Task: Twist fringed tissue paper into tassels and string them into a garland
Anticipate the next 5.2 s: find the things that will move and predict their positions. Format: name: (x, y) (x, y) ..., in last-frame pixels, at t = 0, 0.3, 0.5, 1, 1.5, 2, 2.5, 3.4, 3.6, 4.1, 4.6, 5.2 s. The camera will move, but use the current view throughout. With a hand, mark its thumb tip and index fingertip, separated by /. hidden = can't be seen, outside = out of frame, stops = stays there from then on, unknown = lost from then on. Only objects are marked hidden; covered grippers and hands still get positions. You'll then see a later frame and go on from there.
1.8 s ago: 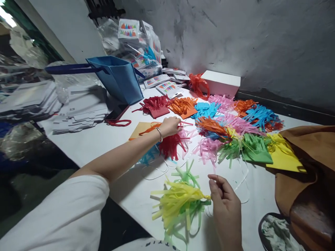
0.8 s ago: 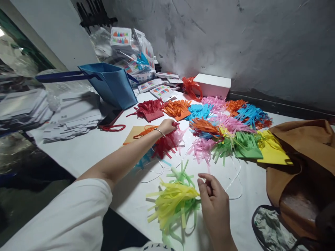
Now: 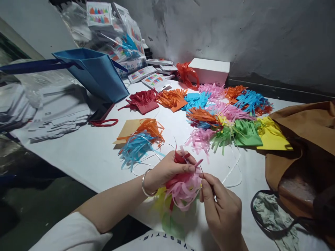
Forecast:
pink paper tassel: (186, 188) (185, 187) (185, 186) (183, 190) (188, 197) (185, 204) (185, 204) (185, 204) (185, 204) (185, 204) (185, 204) (181, 212)
red paper tassel: (176, 174) (176, 174) (175, 175) (175, 172) (177, 184) (177, 187) (181, 184) (180, 184) (180, 184) (182, 184) (185, 184) (169, 171)
white string: (233, 167) (232, 167) (232, 167) (232, 167) (233, 159) (231, 167) (231, 167) (231, 167) (231, 167) (231, 166) (231, 166) (215, 178)
thin metal needle: (202, 170) (201, 169) (201, 168) (199, 169) (197, 169) (195, 170) (197, 169) (197, 169) (197, 169) (196, 171) (195, 168) hidden
left hand: (198, 170)/(195, 167) (198, 171)/(195, 167) (198, 169)/(195, 167) (196, 180)/(197, 179) (195, 174)/(195, 169) (191, 163)/(190, 167) (191, 169)/(189, 167) (186, 169)/(191, 170) (186, 168)/(191, 169) (186, 170)/(190, 173) (190, 180)/(197, 182) (194, 191)/(200, 194)
right hand: (205, 183)/(199, 175) (204, 183)/(198, 175) (204, 181)/(198, 174) (199, 174)/(196, 167) (221, 170)/(216, 168) (201, 176)/(196, 174) (202, 178)/(199, 174) (201, 178)/(198, 175) (201, 178)/(198, 175) (199, 175)/(196, 177) (197, 173)/(195, 171) (235, 167)/(236, 168)

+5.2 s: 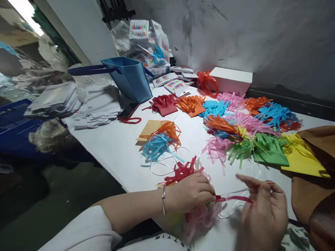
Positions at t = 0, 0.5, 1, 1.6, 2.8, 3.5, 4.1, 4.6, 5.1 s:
pink paper tassel: (201, 219) (188, 212) (202, 204) (202, 204) (202, 204) (202, 204) hidden hidden hidden
red paper tassel: (184, 174) (185, 189) (175, 167) stops
blue paper tassel: (156, 148) (156, 148) (161, 143) (187, 184) (190, 191) (185, 195) (192, 207) stops
orange paper tassel: (168, 132) (168, 132) (168, 132) (168, 132) (168, 132) (182, 139) (220, 201) (218, 198) (212, 196)
white string: (236, 192) (229, 179) (224, 168) (228, 173) (228, 165) (223, 173) (237, 168) (236, 167) (233, 171)
thin metal needle: hidden hidden hidden (218, 179) hidden hidden hidden hidden (224, 178)
left hand: (212, 200)/(218, 205) (193, 184)/(197, 185) (173, 135)/(170, 137) (209, 180)/(207, 176) (209, 192)/(215, 192) (184, 145)/(189, 149) (213, 183)/(226, 187) (216, 187)/(229, 178) (219, 180)/(216, 177)

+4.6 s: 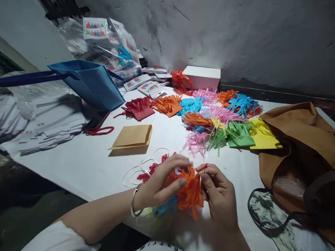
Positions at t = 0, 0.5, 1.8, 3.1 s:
orange paper tassel: (189, 190) (184, 190) (185, 189) (184, 184)
left hand: (187, 180)/(198, 169) (192, 173)/(191, 171) (188, 174)/(189, 172) (186, 182)/(197, 180)
right hand: (202, 172)/(198, 177) (202, 180)/(197, 177) (201, 180)/(196, 183) (195, 175)/(193, 175)

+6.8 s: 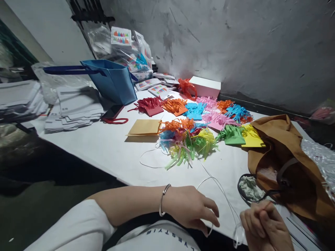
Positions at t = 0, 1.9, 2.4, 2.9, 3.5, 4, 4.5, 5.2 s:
blue paper tassel: (167, 138) (173, 137) (174, 140) (178, 142) (178, 142) (178, 142) (161, 139) (214, 138)
orange paper tassel: (177, 126) (173, 128) (167, 129) (166, 130) (166, 130) (166, 130) (174, 132) (230, 140)
yellow paper tassel: (205, 139) (190, 140) (171, 166) (174, 168) (174, 168) (174, 168) (181, 172) (207, 178)
green paper tassel: (191, 146) (191, 150) (167, 172) hidden hidden hidden (166, 167) (208, 179)
multicolored tassel garland bunch: (186, 143) (184, 141) (171, 150) (171, 150) (171, 150) (169, 152) (176, 155) (216, 159)
white string: (217, 183) (202, 174) (215, 205) (210, 205) (204, 205) (198, 191) (176, 185) (183, 149)
right hand: (263, 209)/(261, 217) outside unknown

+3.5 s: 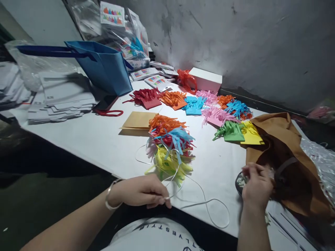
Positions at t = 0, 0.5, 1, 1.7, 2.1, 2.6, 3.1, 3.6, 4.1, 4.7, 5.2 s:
red paper tassel: (175, 146) (175, 146) hidden hidden hidden hidden (227, 171) (209, 166) (202, 170) (197, 165) (196, 150)
blue paper tassel: (175, 138) (175, 138) (159, 134) (214, 135) (230, 135) hidden hidden hidden (199, 173) (187, 168) hidden
orange paper tassel: (165, 125) (165, 125) (173, 127) (231, 137) (244, 153) (243, 160) (237, 176) (224, 188) (221, 187) (213, 180) (208, 161)
yellow paper tassel: (171, 164) (171, 164) (179, 169) (205, 175) (206, 180) (206, 176) (200, 168) (192, 160) (183, 166) (174, 157) (182, 143)
green paper tassel: hidden hidden (164, 165) (208, 178) (215, 176) (215, 159) (207, 144) (191, 140) (180, 154) (176, 145) (183, 133)
multicolored tassel garland bunch: (170, 147) (167, 149) (174, 151) (215, 157) (219, 160) (222, 156) (216, 156) (211, 170) (205, 173) (197, 167) (197, 147)
white string: (202, 202) (196, 187) (174, 182) (181, 145) (172, 142) (196, 125) (184, 122) (172, 113) (175, 122) (177, 121) (179, 183)
left hand: (167, 200)/(172, 209) (150, 132)/(153, 142) (178, 144)/(179, 146) (170, 148)/(173, 147) (197, 146)/(198, 142) (193, 118)/(189, 121) (180, 101)/(174, 102) (157, 86)/(153, 86) (146, 90)/(143, 88) (156, 95)/(152, 97) (169, 124)/(167, 128)
right hand: (248, 164)/(247, 166) (211, 166)/(213, 161) (177, 140)/(180, 142) (251, 154)/(252, 157) (253, 166)/(254, 169) (264, 170)/(261, 172) (258, 166)/(261, 168) (264, 168)/(262, 169) (264, 166)/(262, 167) (240, 154)/(240, 158) (225, 147)/(220, 158)

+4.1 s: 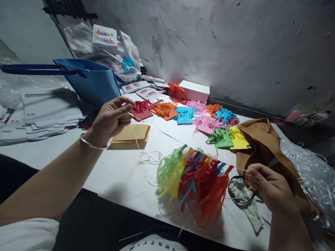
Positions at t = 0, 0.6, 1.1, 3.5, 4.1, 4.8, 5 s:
red paper tassel: (193, 180) (189, 174) (187, 159) hidden hidden hidden hidden
blue paper tassel: (189, 183) (179, 178) hidden hidden hidden hidden hidden
orange paper tassel: (211, 195) (205, 188) (199, 168) hidden hidden hidden hidden
yellow paper tassel: (173, 178) (165, 168) (173, 153) hidden hidden hidden hidden
green paper tassel: (169, 166) (164, 158) (172, 146) hidden hidden hidden hidden
multicolored tassel garland bunch: (195, 183) (188, 176) (187, 157) (167, 166) (177, 188) (186, 204) (194, 201)
white string: (165, 134) (167, 132) (171, 196) (211, 200) hidden hidden hidden
left hand: (135, 107)/(133, 105) (146, 111)/(142, 111) (159, 137)/(157, 140) (188, 151)/(182, 153) (197, 183)/(198, 183) (186, 201)/(203, 166) (198, 216)/(207, 162)
right hand: (248, 170)/(248, 171) (227, 161)/(228, 164) (212, 155)/(210, 165) (262, 203)/(260, 193) (192, 188)/(196, 174) (193, 181)/(191, 175) (189, 186)/(189, 190)

